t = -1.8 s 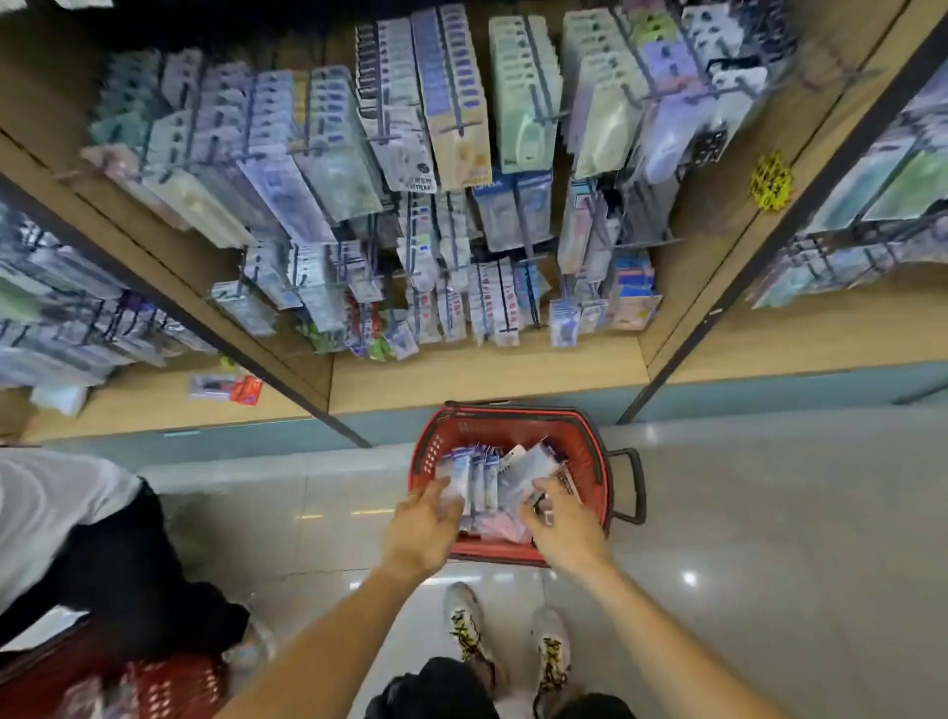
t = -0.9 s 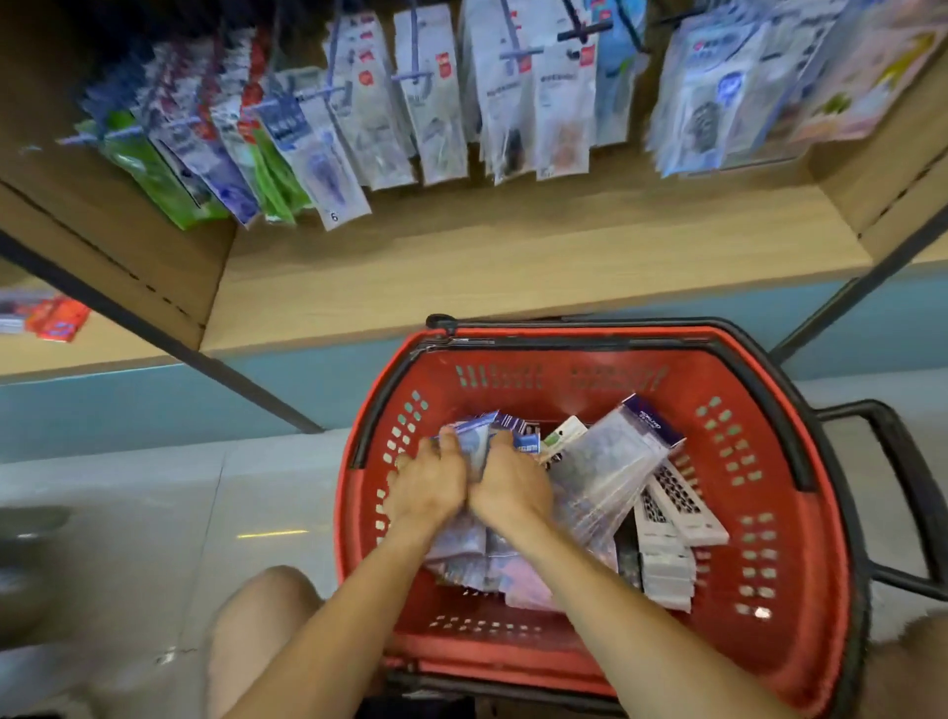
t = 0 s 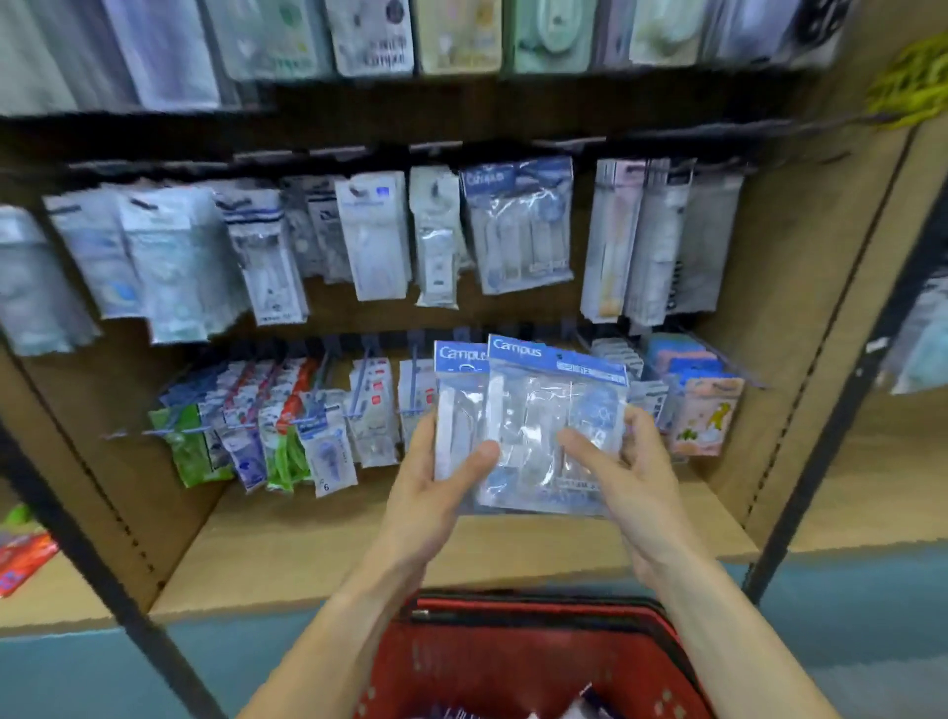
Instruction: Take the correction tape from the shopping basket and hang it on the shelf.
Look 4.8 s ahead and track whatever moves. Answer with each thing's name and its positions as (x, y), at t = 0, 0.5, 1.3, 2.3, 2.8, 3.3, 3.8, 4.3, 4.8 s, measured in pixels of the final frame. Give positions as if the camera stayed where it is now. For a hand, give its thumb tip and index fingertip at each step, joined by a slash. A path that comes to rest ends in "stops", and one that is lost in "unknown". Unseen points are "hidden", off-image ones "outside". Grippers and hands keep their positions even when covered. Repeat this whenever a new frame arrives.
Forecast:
blue Campus correction tape pack: (552, 427) (573, 265) (553, 213) (544, 151) (544, 151) hidden hidden hidden hidden
blue Campus correction tape pack: (462, 422) (439, 326) (469, 321) (553, 277) (542, 283) (526, 242) (527, 202) stops
blue Campus correction tape pack: hidden hidden hidden hidden hidden hidden outside outside (514, 524)
left hand: (492, 450)/(476, 407) (439, 314)/(427, 276) (456, 317)/(456, 283) (560, 258)/(534, 213) (547, 268)/(514, 173) (528, 288)/(499, 236) outside/(440, 711) outside (475, 551)/(461, 516)
right hand: (556, 430)/(587, 406) (588, 255)/(626, 215) (544, 237)/(565, 173) (600, 222)/(601, 160) (588, 227)/(579, 166) (549, 249)/(563, 194) outside/(492, 716) outside (504, 523)/(568, 454)

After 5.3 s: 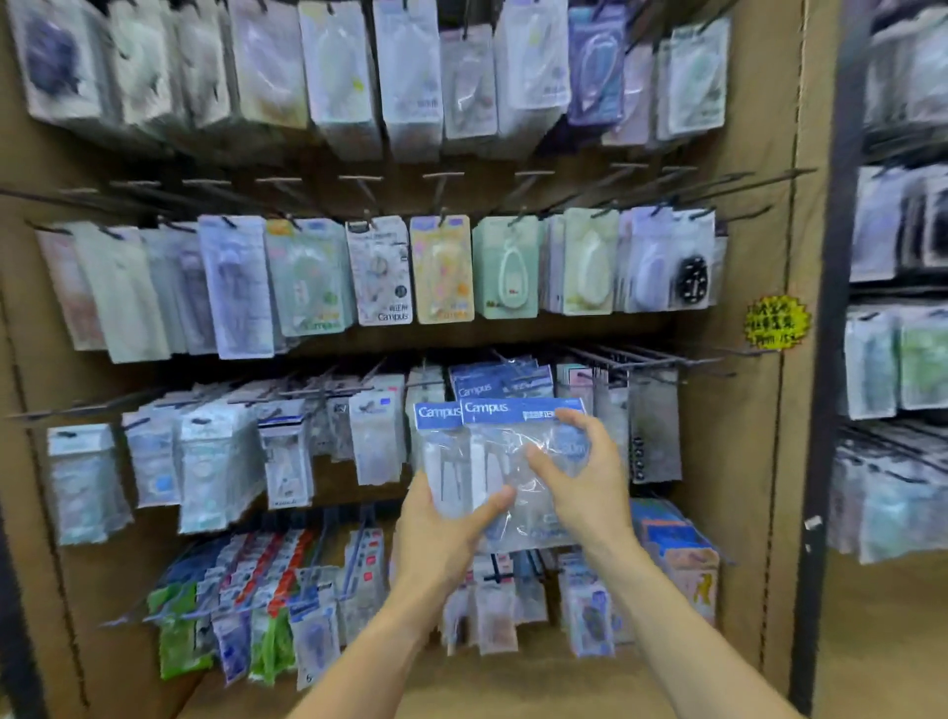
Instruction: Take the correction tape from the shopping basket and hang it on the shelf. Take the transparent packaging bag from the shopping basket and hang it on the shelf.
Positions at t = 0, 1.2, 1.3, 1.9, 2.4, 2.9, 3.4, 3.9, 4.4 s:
blue Campus correction tape pack: (526, 471) (518, 458) (520, 450) (504, 380) (504, 380) hidden hidden hidden hidden
blue Campus correction tape pack: (443, 463) (408, 486) (420, 485) (514, 465) (521, 458) (504, 424) (511, 432) stops
left hand: (517, 487)/(471, 458) (428, 483)/(405, 500) (438, 481)/(415, 486) (517, 461)/(504, 438) (523, 455)/(513, 432) (505, 456)/(464, 439) (506, 714)/(486, 660) outside outside
right hand: (523, 448)/(552, 413) (519, 433)/(548, 388) (514, 425)/(544, 385) (523, 428)/(541, 404) (531, 421)/(540, 388) (510, 405)/(520, 382) (528, 712)/(544, 662) outside outside

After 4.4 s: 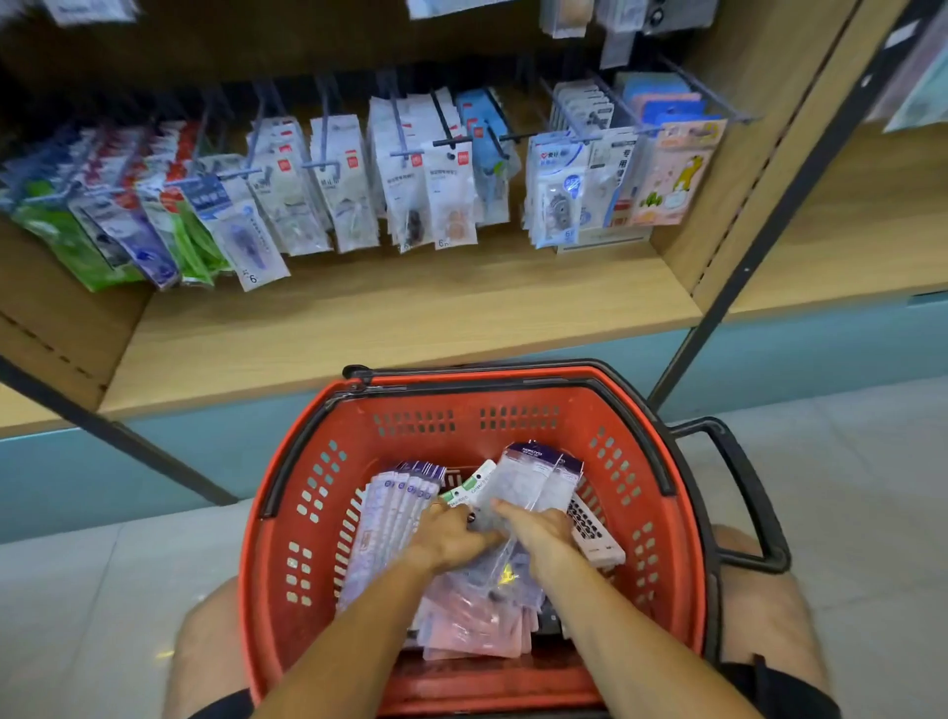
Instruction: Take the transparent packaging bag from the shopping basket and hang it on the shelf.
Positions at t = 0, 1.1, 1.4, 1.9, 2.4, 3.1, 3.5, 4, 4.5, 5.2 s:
transparent bag with dark header: (526, 504) (550, 500) (576, 343) outside outside outside outside outside outside hidden
transparent bag with dark header: hidden (533, 451) (526, 313) outside outside outside outside outside outside outside
transparent bag with dark header: hidden hidden (505, 304) outside outside outside outside outside outside (684, 0)
left hand: (508, 530)/(480, 526) (520, 481)/(511, 486) (531, 350)/(537, 334) outside outside outside outside outside outside outside
right hand: (480, 499)/(532, 527) (536, 500)/(556, 481) (559, 348)/(577, 310) outside outside outside outside outside outside outside

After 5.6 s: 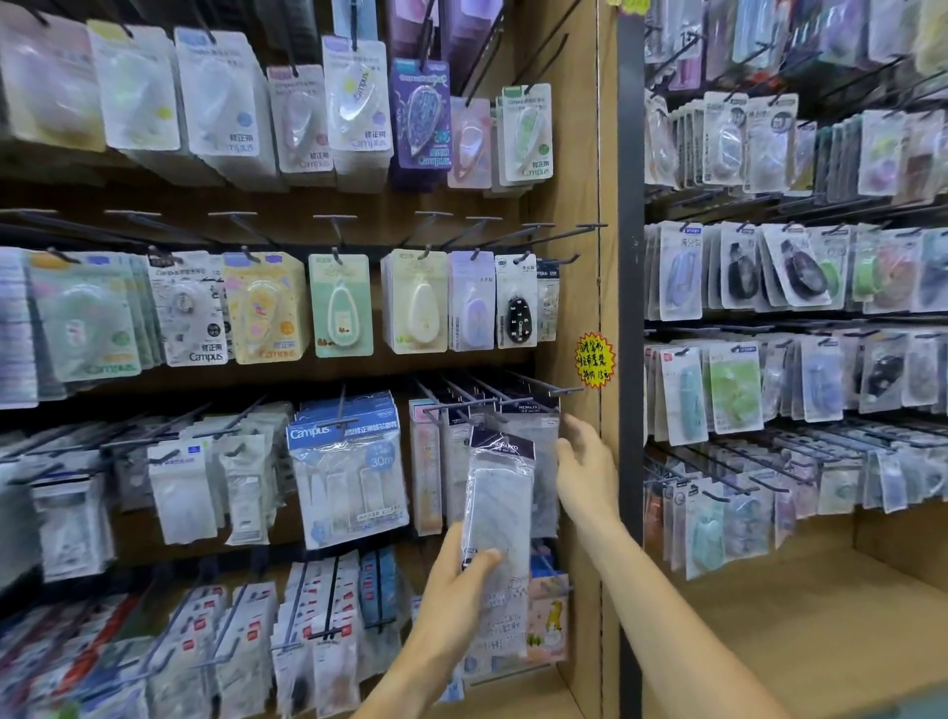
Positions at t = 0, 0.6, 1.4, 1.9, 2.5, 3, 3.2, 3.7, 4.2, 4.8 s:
transparent bag with dark header: (499, 534) (561, 504) (536, 480) (535, 493) stops
transparent bag with dark header: hidden hidden hidden outside outside outside outside outside outside (462, 633)
transparent bag with dark header: hidden hidden hidden hidden hidden hidden hidden hidden outside (415, 592)
left hand: (496, 551)/(502, 519) (559, 503)/(561, 490) (499, 504)/(487, 475) outside outside outside outside outside outside (418, 629)/(408, 617)
right hand: (557, 438)/(563, 411) (568, 436)/(574, 405) (528, 437)/(539, 413) outside outside outside outside outside outside (475, 585)/(530, 517)

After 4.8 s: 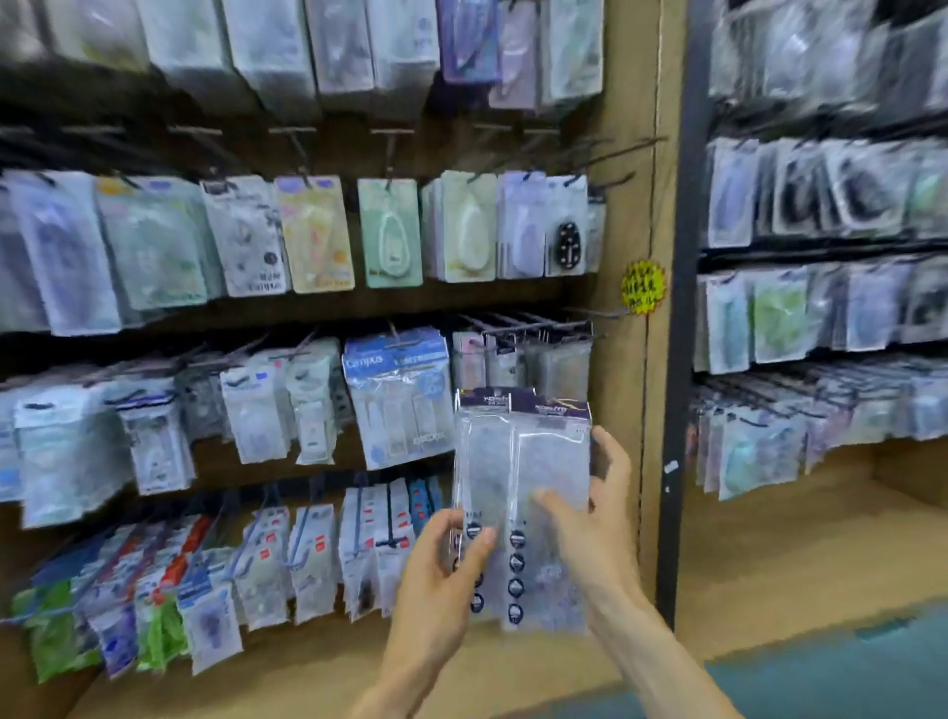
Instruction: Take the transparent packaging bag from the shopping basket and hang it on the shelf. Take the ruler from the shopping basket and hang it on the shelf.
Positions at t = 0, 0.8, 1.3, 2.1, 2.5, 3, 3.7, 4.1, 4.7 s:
transparent bag with dark header: (548, 516) (627, 412) (596, 397) hidden hidden hidden hidden hidden hidden
transparent bag with dark header: (483, 497) (537, 458) (547, 451) (613, 428) (608, 420) hidden hidden hidden hidden
transparent bag with dark header: hidden (495, 443) (504, 434) (535, 442) (534, 444) (588, 437) (596, 422) (584, 400) (588, 385)
left hand: (490, 526)/(477, 519) (530, 483)/(523, 482) (539, 470)/(532, 473) (535, 456)/(545, 434) (528, 465)/(542, 441) (583, 467)/(598, 443) (600, 458)/(603, 417) (534, 505)/(532, 467) outside
right hand: (541, 489)/(592, 428) (603, 404)/(619, 329) (586, 384)/(588, 338) (618, 368)/(624, 330) (605, 366)/(612, 331) (609, 382)/(623, 365) (596, 363)/(600, 331) (584, 408)/(597, 377) outside

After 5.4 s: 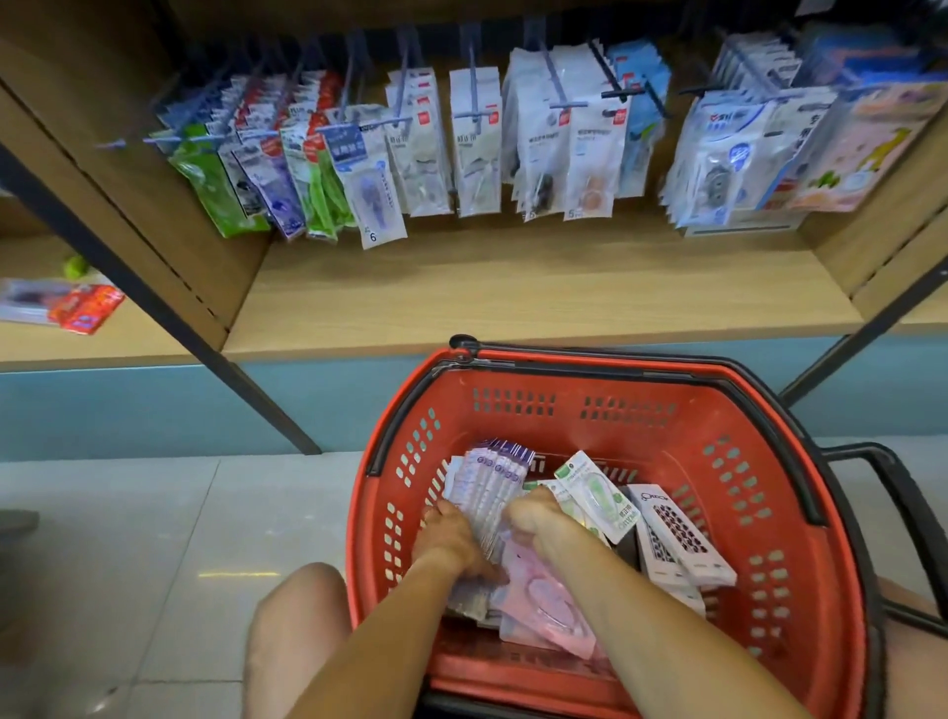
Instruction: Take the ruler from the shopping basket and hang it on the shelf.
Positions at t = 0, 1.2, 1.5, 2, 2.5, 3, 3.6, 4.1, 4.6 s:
bunch of packaged clear rulers: (481, 511) (567, 445) (750, 271) outside outside outside outside outside outside
single packaged clear ruler: hidden (572, 435) (728, 282) outside outside outside outside outside outside
left hand: (505, 579)/(436, 506) (575, 522)/(543, 445) (733, 380)/(714, 391) outside outside outside/(926, 53) outside/(934, 20) outside outside/(927, 24)
right hand: (517, 534)/(513, 518) (533, 427)/(549, 410) (710, 238)/(680, 192) outside outside outside outside outside outside

